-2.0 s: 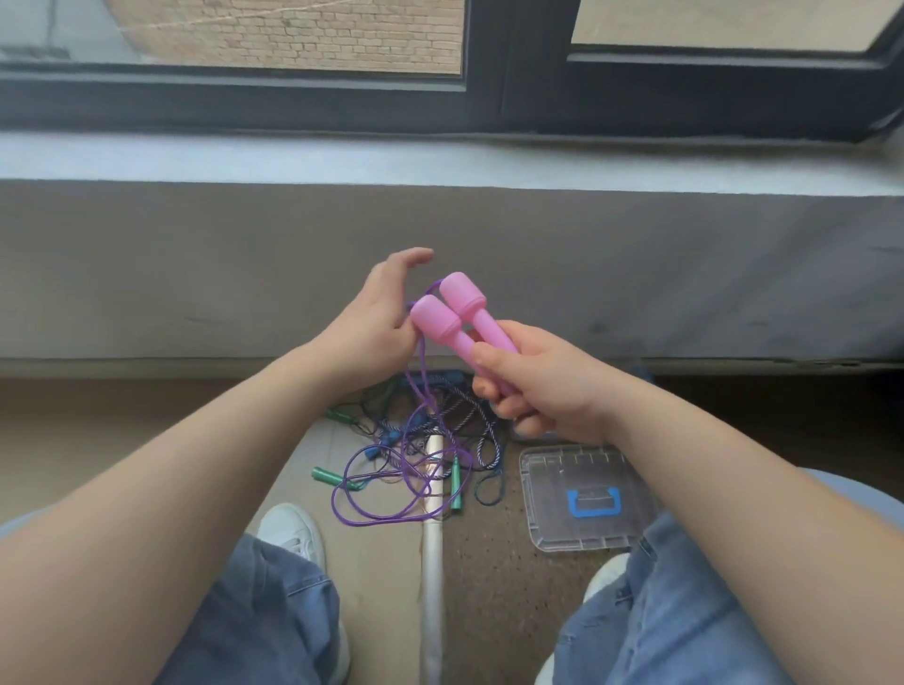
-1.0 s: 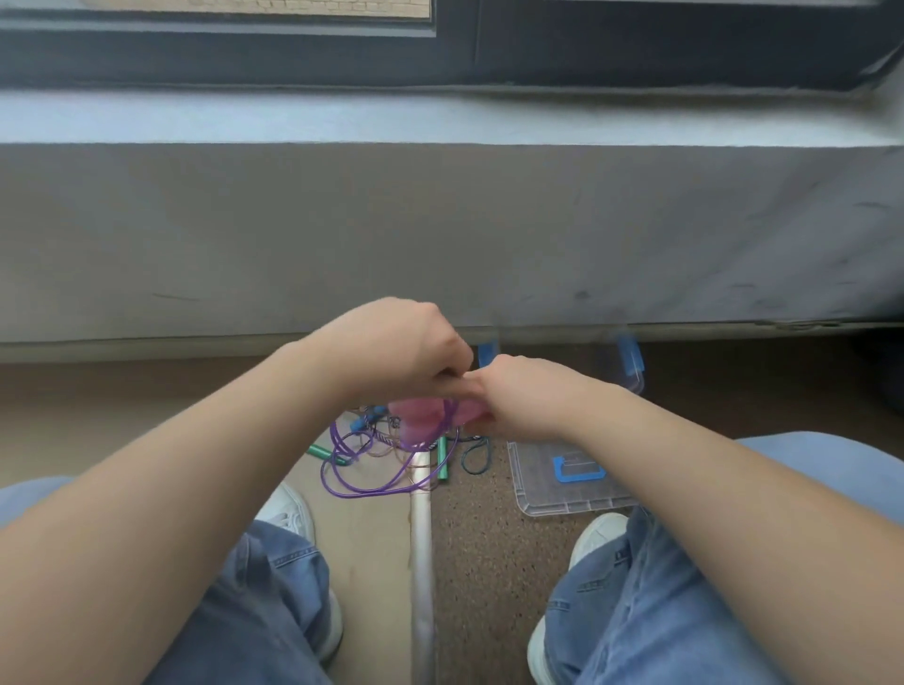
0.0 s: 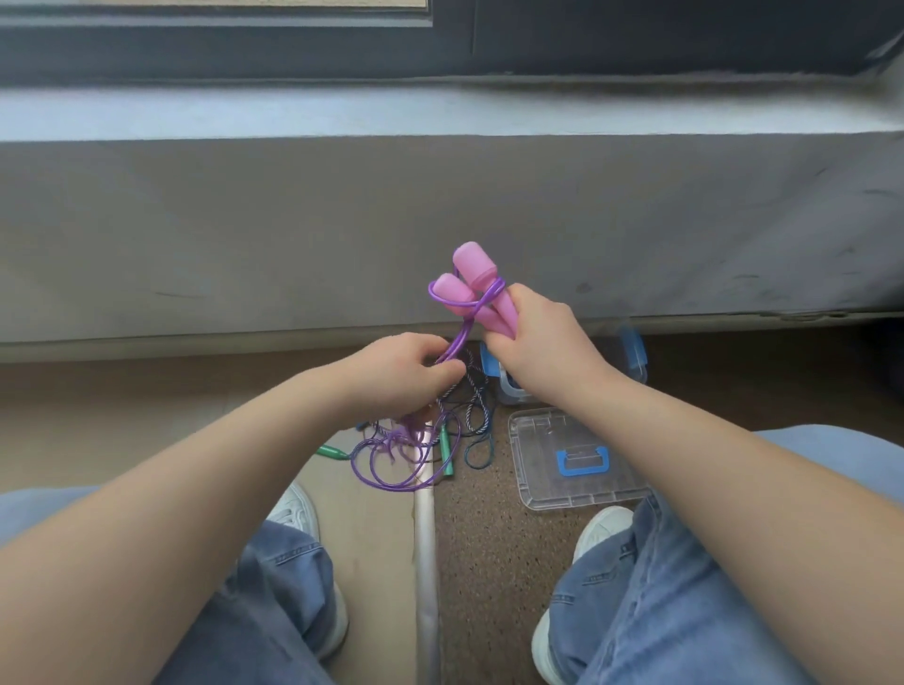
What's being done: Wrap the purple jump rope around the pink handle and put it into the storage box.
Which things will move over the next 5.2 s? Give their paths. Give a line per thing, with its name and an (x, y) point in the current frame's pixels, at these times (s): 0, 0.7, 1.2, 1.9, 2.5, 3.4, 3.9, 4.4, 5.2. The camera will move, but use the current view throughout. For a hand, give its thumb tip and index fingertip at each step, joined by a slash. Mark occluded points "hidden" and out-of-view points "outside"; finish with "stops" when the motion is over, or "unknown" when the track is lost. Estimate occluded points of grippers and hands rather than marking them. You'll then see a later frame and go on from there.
purple jump rope with pink handles: (479, 297) (435, 375) (478, 298) (426, 433) (480, 305) (441, 351) (487, 334) (429, 443) (505, 317)
left hand: (462, 359)/(446, 381) (437, 315)/(398, 344) (470, 348)/(460, 393) (485, 347)/(408, 354) (470, 365)/(452, 382) (423, 366)/(430, 363) (482, 374)/(443, 380) (472, 337)/(402, 360) (473, 387)/(456, 418)
right hand: (494, 326)/(498, 317) (459, 410)/(462, 402) (498, 336)/(501, 333) (470, 435)/(479, 429) (502, 340)/(512, 337) (463, 396)/(473, 386) (511, 362)/(512, 353) (469, 447)/(473, 437) (527, 343)/(518, 331)

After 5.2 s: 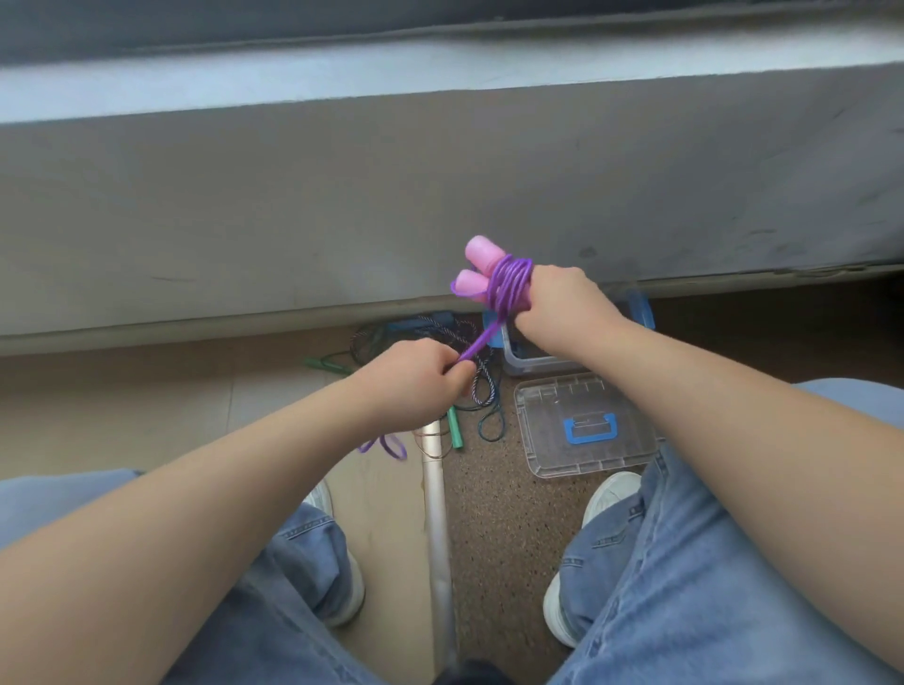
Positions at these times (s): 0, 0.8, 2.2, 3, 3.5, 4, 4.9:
purple jump rope with pink handles: (503, 284) (438, 368) (438, 370) (459, 315) (443, 319) (457, 306) (462, 288)
left hand: (472, 358)/(456, 389) (436, 292)/(398, 343) (434, 294)/(419, 336) (408, 257)/(435, 290) (413, 258)/(428, 290) (387, 248)/(406, 267) (410, 273)/(410, 270)
right hand: (527, 310)/(517, 299) (464, 404)/(472, 396) (464, 389)/(474, 383) (467, 349)/(457, 313) (432, 337)/(443, 319) (442, 318)/(472, 307) (431, 307)/(472, 279)

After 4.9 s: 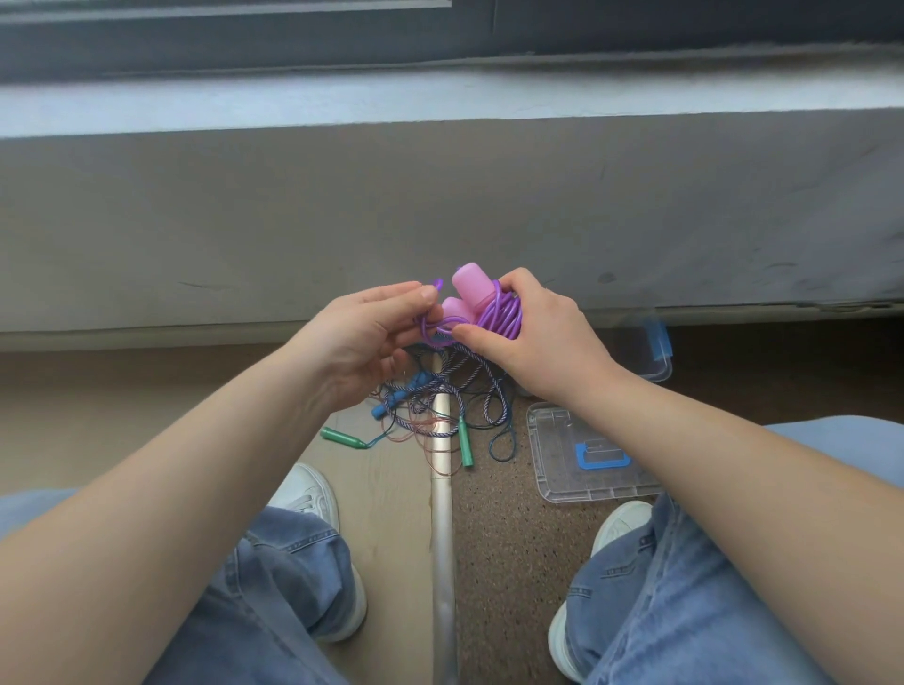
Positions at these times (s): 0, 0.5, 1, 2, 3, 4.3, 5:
purple jump rope with pink handles: (486, 309) (478, 311) (480, 300) (479, 304) (475, 297) (479, 337) (494, 348)
left hand: (436, 293)/(436, 290) (454, 304)/(454, 291) (453, 302)/(452, 278) (439, 298)/(448, 277) (469, 294)/(459, 288) (440, 312)/(459, 312) (460, 313)/(458, 354)
right hand: (455, 326)/(495, 301) (448, 342)/(474, 258) (450, 327)/(475, 253) (446, 339)/(467, 253) (466, 295)/(472, 274) (461, 314)/(470, 300) (468, 296)/(464, 297)

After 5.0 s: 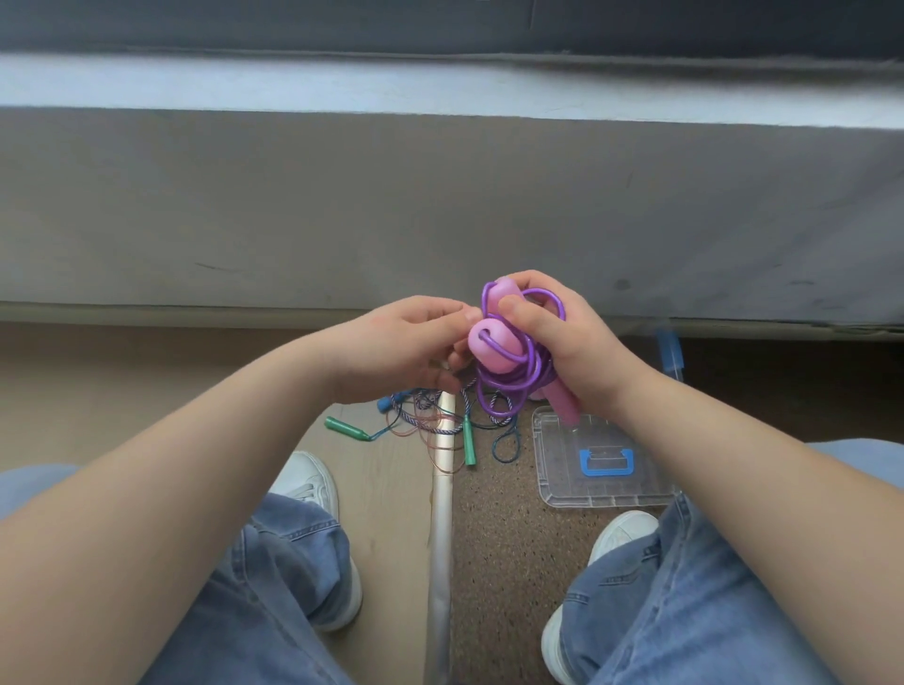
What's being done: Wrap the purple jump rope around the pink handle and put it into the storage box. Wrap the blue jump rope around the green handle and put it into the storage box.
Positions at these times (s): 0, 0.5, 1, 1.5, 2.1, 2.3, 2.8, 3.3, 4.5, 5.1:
purple jump rope with pink handles: (514, 350) (510, 347) (521, 340) (526, 363) (560, 343) (579, 347) (567, 361) stops
blue jump rope with green handles: (468, 441) (468, 441) (468, 441) (468, 441) (468, 441) (468, 441) (468, 441) (468, 441) (486, 422) (510, 359)
left hand: (485, 314)/(478, 354) (503, 312)/(506, 345) (507, 322)/(454, 361) (486, 351)/(487, 331) (534, 334)/(536, 321) (543, 334)/(546, 327) (527, 346)/(531, 341) (471, 363)/(480, 359) (433, 400)/(431, 398) (413, 373)/(414, 387)
right hand: (494, 297)/(488, 297) (486, 357)/(469, 288) (508, 366)/(499, 323) (506, 371)/(505, 333) (570, 309)/(592, 299) (592, 318)/(615, 315) (587, 361)/(588, 347) (516, 352)/(513, 352) (476, 398)/(482, 401) (492, 356)/(492, 344)

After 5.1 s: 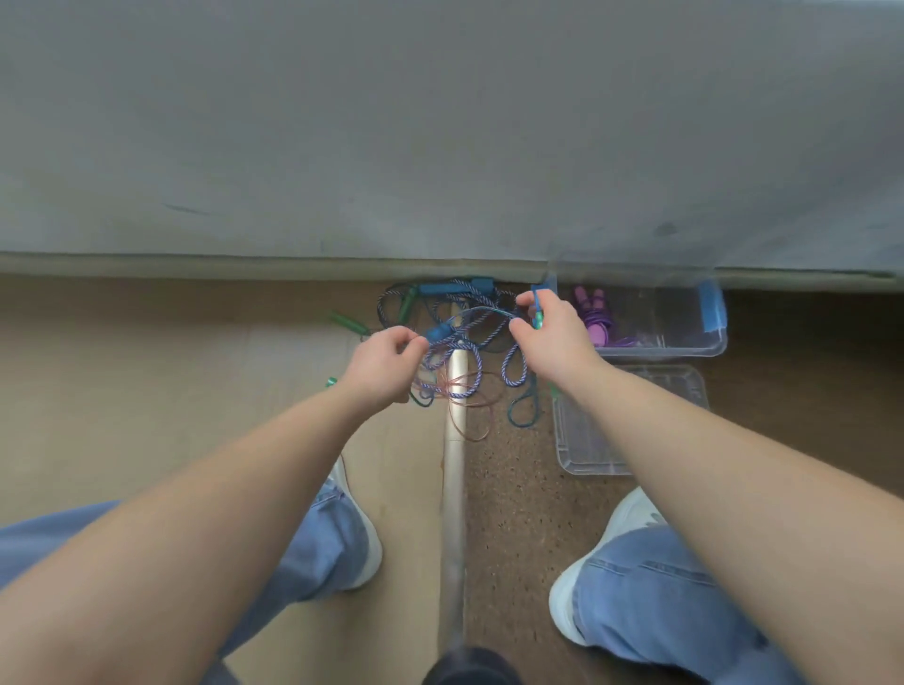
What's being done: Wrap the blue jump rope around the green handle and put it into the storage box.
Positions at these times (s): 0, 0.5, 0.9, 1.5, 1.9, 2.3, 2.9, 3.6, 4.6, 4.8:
blue jump rope with green handles: (537, 322) (500, 355) (500, 353) (548, 177) (538, 225) (530, 258) (487, 299) (453, 331) (428, 319) (453, 288)
left hand: (424, 338)/(425, 354) (451, 285)/(466, 290) (452, 213)/(472, 262) (427, 238)/(443, 272) (367, 260)/(387, 284) (435, 321)/(443, 327) (387, 333)/(398, 332) (352, 335)/(355, 318) (417, 324)/(410, 303) (442, 284)/(435, 269)
right hand: (515, 318)/(515, 303) (451, 375)/(454, 346) (433, 346)/(445, 337) (555, 117)/(550, 164) (539, 206)/(534, 237) (523, 267)/(501, 252) (478, 293)/(488, 262) (449, 342)/(450, 320) (435, 319)/(437, 329) (455, 291)/(448, 294)

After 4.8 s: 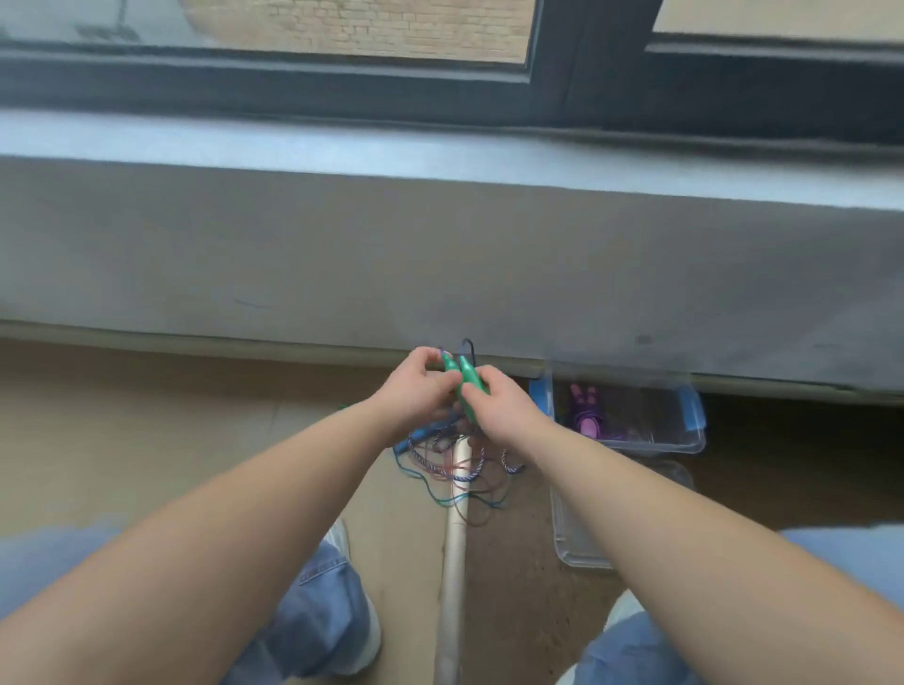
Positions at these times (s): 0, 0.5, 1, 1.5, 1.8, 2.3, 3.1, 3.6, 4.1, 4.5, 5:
blue jump rope with green handles: (465, 380) (527, 361) (511, 367) (506, 341) (513, 434) (492, 377) (505, 404) (505, 370) (536, 341) (545, 354) (459, 454)
left hand: (456, 377)/(451, 364) (476, 337)/(469, 305) (469, 321)/(482, 335) (489, 370)/(480, 376) (519, 432)/(475, 435) (466, 367)/(448, 410) (503, 364)/(460, 384) (473, 354)/(504, 340) (510, 402)/(515, 424) (544, 474)/(484, 471) (471, 348)/(429, 385)
right hand: (466, 383)/(460, 385) (519, 356)/(509, 369) (495, 393)/(479, 398) (497, 364)/(518, 387) (526, 431)/(523, 428) (494, 397)/(489, 388) (514, 419)/(519, 401) (502, 393)/(504, 382) (539, 359)/(554, 362) (564, 369)/(560, 352) (483, 459)/(453, 441)

